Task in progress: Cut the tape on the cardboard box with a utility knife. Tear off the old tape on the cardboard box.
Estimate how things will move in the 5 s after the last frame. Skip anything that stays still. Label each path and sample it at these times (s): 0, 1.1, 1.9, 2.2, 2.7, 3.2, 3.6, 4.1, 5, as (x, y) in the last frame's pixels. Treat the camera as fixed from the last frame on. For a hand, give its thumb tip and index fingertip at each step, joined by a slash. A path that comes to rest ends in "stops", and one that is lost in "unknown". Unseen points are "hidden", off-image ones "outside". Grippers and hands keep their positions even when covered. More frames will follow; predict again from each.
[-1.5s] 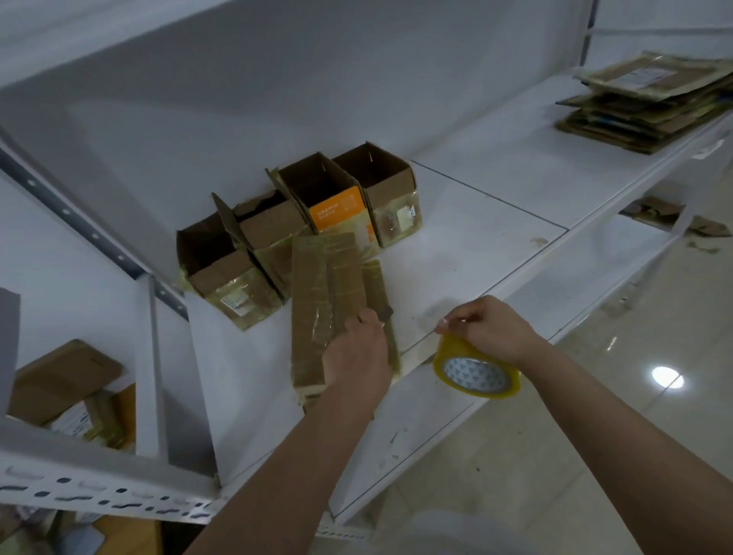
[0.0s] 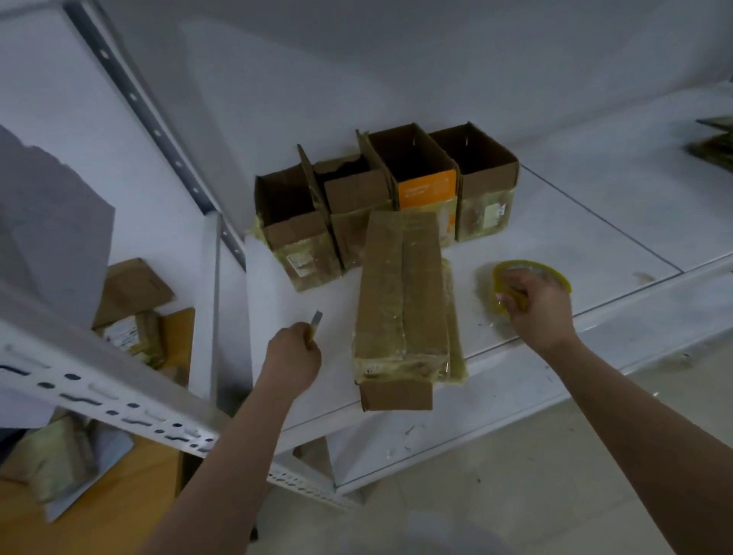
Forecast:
narrow taped cardboard box: (403, 303) (396, 308) (413, 312) (409, 314) (401, 306) (407, 325) (412, 359) (420, 351) (419, 341)
yellow tape roll: (530, 286) (485, 320) stops
yellow utility knife: (312, 332) hidden (300, 363) stops
left hand: (305, 341)/(308, 339) (384, 336)/(377, 304) (386, 309)/(384, 284) (387, 318)/(383, 302) (368, 309)/(358, 289) (388, 312)/(381, 271) (356, 290)/(395, 271) (382, 282)/(398, 276) (339, 250)/(364, 248)
right hand: (504, 301)/(505, 283) (414, 338)/(425, 297) (411, 312)/(413, 277) (404, 321)/(401, 297) (429, 303)/(426, 280) (398, 312)/(403, 288) (389, 310)/(398, 285) (409, 295)/(408, 284) (487, 239)/(436, 228)

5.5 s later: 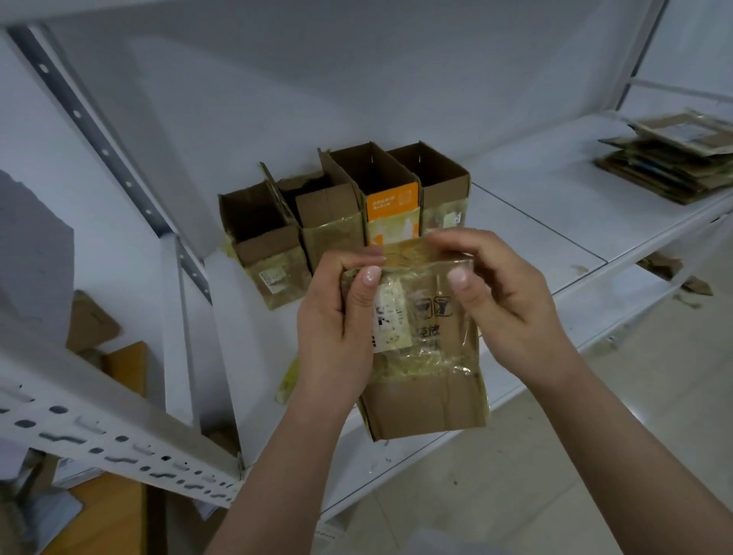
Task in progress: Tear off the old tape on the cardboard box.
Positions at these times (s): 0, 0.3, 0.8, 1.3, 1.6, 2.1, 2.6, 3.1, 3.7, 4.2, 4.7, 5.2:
narrow taped cardboard box: (417, 334) (419, 332) (422, 324) (393, 344) (393, 354) (412, 309) (406, 321) (403, 324) (407, 322) (411, 308) (416, 318) (427, 335)
left hand: (368, 263)/(385, 258) (386, 274)/(396, 269) (399, 279)/(407, 269) (329, 257)/(362, 283) (306, 237)/(354, 272) (401, 297)/(379, 252) (420, 351)/(399, 317) (411, 380)/(409, 353) (395, 319)/(388, 295) (419, 320)/(409, 286) (400, 310)/(398, 287) (389, 299)/(383, 261)
right hand: (450, 264)/(428, 246) (443, 277)/(430, 267) (432, 281)/(432, 278) (454, 331)/(426, 269) (478, 374)/(417, 269) (407, 284)/(419, 257) (433, 355)/(430, 319) (433, 377)/(431, 342) (427, 326)/(432, 298) (424, 310)/(421, 300) (446, 311)/(445, 286) (460, 298)/(459, 267)

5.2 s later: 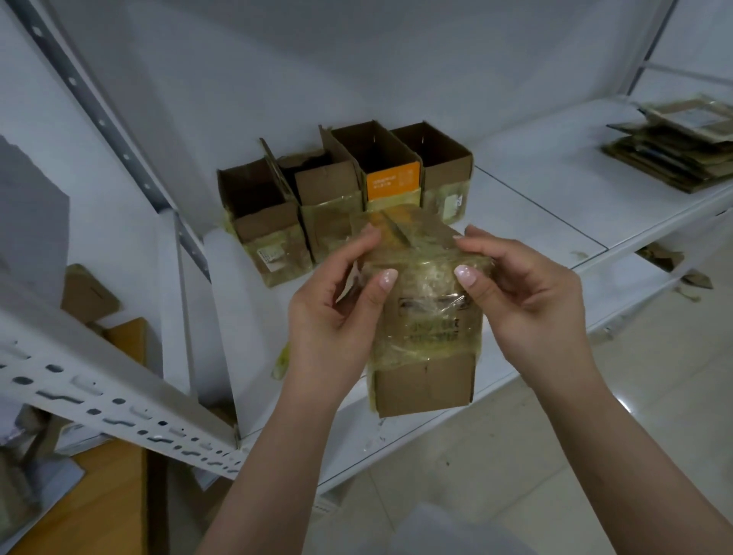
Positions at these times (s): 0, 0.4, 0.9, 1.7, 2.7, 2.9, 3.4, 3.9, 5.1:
narrow taped cardboard box: (421, 309) (430, 334) (434, 334) (437, 330) (435, 321) (432, 322) (434, 326) (420, 293) (400, 312)
left hand: (385, 271)/(380, 234) (361, 255)/(384, 220) (391, 265)/(399, 245) (400, 259)/(397, 246) (430, 273)/(422, 251) (433, 276)/(424, 250) (412, 285)/(423, 271) (345, 212)/(366, 202) (373, 317)/(359, 311)
right hand: (455, 272)/(456, 241) (473, 263)/(471, 240) (461, 265)/(466, 243) (517, 233)/(476, 214) (481, 267)/(469, 250) (468, 272)/(461, 251) (447, 287)/(451, 283) (456, 300)/(478, 218) (440, 324)/(440, 297)

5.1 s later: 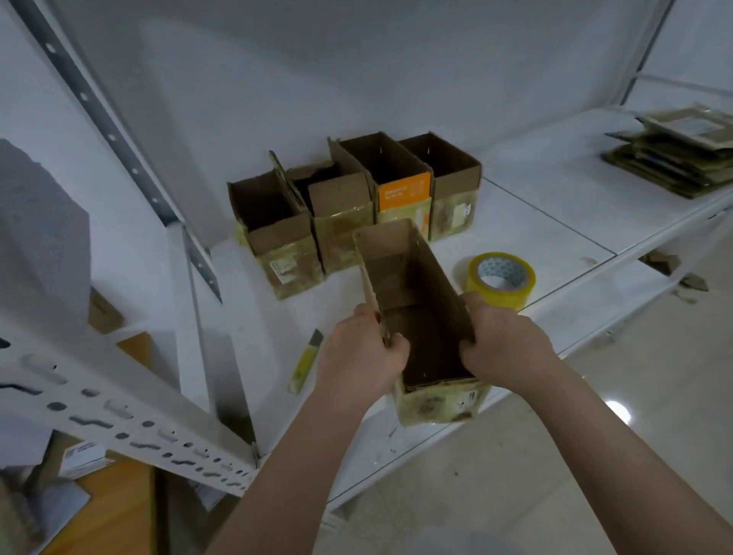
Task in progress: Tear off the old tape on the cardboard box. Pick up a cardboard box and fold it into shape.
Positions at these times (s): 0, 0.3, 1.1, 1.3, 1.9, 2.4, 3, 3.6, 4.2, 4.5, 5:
narrow taped cardboard box: (419, 323) (468, 270) (537, 200) (520, 213) (463, 184) (459, 180) (449, 187) stops
cardboard box with large white shipping label: (692, 127) (692, 127) (692, 127) (692, 127) (692, 127) (692, 127) (692, 127) (692, 127) (693, 136) (675, 153) (714, 122)
left hand: (396, 328)/(380, 322) (450, 269)/(436, 261) (560, 182)/(548, 185) (532, 181)/(531, 193) (444, 187)/(446, 179) (467, 169)/(463, 157) (635, 165)/(631, 154) (717, 140)/(709, 132) (699, 134)/(652, 116) (680, 160)/(624, 141) (697, 146)/(644, 117)
right hand: (463, 334)/(460, 307) (536, 286)/(525, 256) (609, 188)/(602, 174) (590, 201)/(576, 188) (514, 155)/(511, 158) (518, 148)/(517, 149) (674, 163)/(681, 147) outside outside (721, 141)/outside outside

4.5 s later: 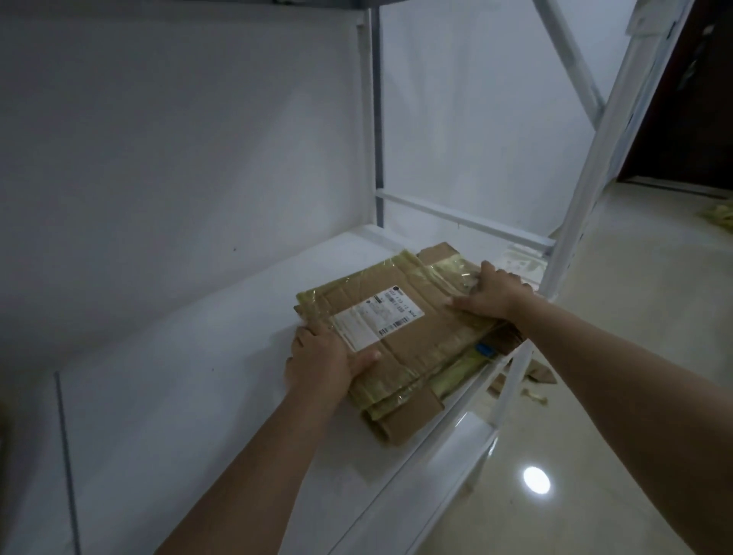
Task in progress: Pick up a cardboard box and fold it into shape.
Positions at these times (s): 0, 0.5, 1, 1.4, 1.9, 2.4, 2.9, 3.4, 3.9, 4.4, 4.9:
cardboard box with large white shipping label: (395, 320) (412, 290) (395, 252) outside hidden hidden hidden hidden hidden hidden hidden
left hand: (379, 353)/(308, 318) (383, 340)/(301, 295) (297, 257)/(269, 248) (40, 480)/(43, 439) unknown
right hand: (442, 302)/(481, 274) (462, 279)/(539, 207) (478, 247)/(564, 201) (337, 517)/(453, 429) unknown

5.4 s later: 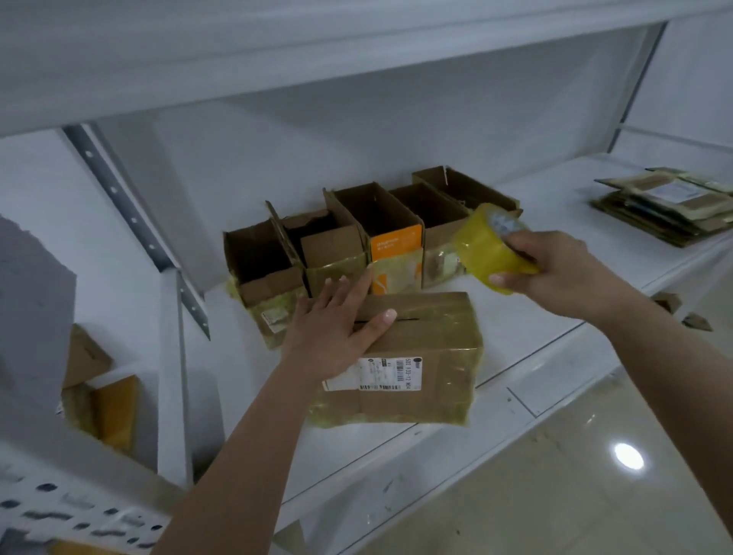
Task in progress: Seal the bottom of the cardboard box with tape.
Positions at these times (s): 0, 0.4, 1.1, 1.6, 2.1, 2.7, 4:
yellow tape roll: (495, 247) (395, 291) (403, 290) (403, 292) (413, 302) (386, 304) (385, 293)
left hand: (389, 308)/(370, 263) (357, 298)/(363, 254) (323, 272)/(338, 254) (319, 268)/(334, 263) (278, 291)/(294, 285) (291, 328)/(309, 333) (383, 363)/(342, 270)
right hand: (486, 276)/(502, 272) (386, 314)/(390, 300) (375, 276)/(379, 274) (413, 278)/(401, 285) (375, 264)/(386, 278) (336, 269)/(361, 276) (401, 254)/(382, 262)

